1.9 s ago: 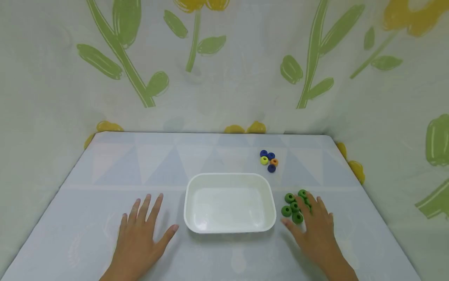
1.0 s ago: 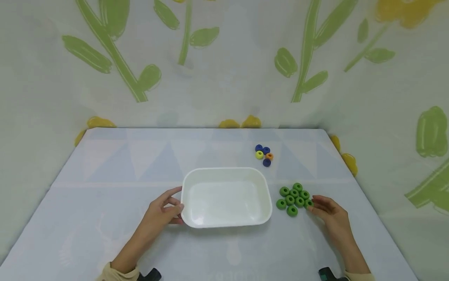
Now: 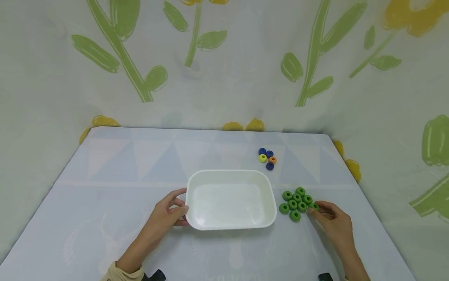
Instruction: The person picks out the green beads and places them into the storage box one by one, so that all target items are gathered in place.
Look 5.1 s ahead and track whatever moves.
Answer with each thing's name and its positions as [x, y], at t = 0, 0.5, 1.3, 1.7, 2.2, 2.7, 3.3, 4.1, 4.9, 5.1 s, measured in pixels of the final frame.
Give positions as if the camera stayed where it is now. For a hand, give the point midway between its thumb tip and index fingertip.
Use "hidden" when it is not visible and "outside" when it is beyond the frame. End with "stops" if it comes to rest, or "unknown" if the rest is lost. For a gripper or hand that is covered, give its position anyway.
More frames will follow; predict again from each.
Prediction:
green bead: [314, 207] [265, 194] [216, 210] [202, 216] stops
right hand: [311, 206] [262, 197] [213, 214] [200, 215] [202, 214] [242, 196] [298, 201] [296, 215] stops

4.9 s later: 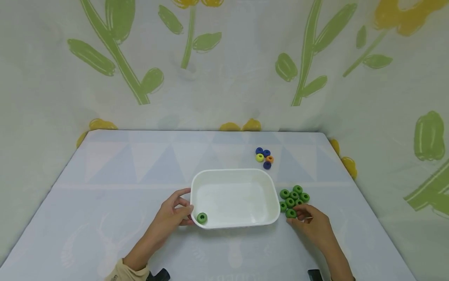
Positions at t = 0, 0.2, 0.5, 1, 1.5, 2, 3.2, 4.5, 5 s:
green bead: [291, 213] [292, 213] [297, 208] [261, 193] [228, 201] [220, 209] [203, 206] stops
right hand: [290, 215] [291, 215] [295, 209] [260, 195] [228, 204] [218, 212] [211, 208] [301, 204] [301, 207]

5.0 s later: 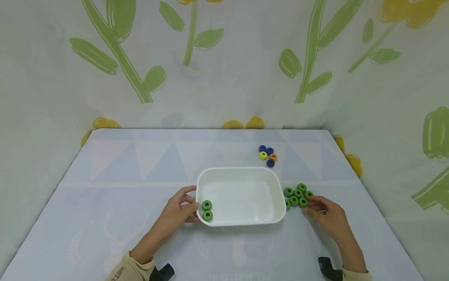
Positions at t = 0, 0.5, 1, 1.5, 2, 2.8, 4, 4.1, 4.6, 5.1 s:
green bead: [303, 202] [302, 202] [302, 202] [306, 192] [269, 184] [231, 199] [207, 196] stops
right hand: [305, 206] [302, 205] [302, 205] [304, 194] [269, 188] [229, 202] [210, 200] [209, 200] [208, 200] [212, 197]

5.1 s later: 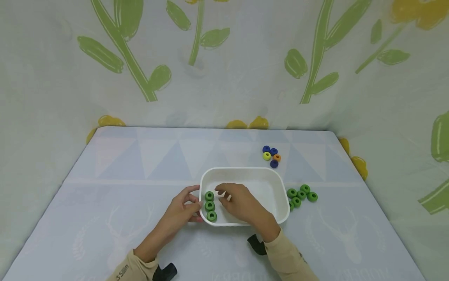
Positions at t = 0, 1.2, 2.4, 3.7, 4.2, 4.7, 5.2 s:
green bead: [312, 197] [312, 197] [312, 197] [312, 195] [304, 186] [257, 190] [234, 202]
right hand: [215, 196] [310, 182] [314, 196] [313, 197] [302, 188] [256, 194] [232, 205]

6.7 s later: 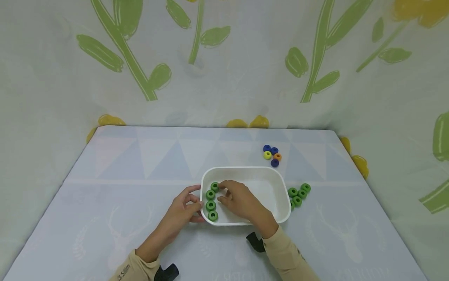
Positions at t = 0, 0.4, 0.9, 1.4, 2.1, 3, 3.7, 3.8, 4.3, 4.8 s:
green bead: [306, 188] [306, 188] [306, 188] [306, 188] [306, 188] [305, 185] [304, 185] [305, 184] [306, 183] [290, 177]
right hand: [217, 195] [214, 194] [233, 187] [287, 178] [310, 188] [307, 187] [305, 185] [305, 185] [307, 184] [290, 178]

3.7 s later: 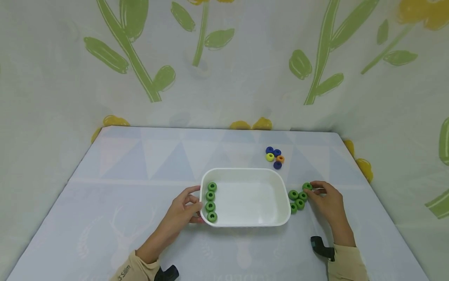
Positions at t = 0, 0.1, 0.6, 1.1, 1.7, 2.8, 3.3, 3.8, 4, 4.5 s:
green bead: [307, 187] [308, 187] [309, 186] [293, 179] [244, 193] [219, 203] stops
right hand: [308, 188] [308, 188] [310, 187] [293, 180] [242, 196] [219, 206] [219, 205] [247, 191] [269, 187] [304, 189]

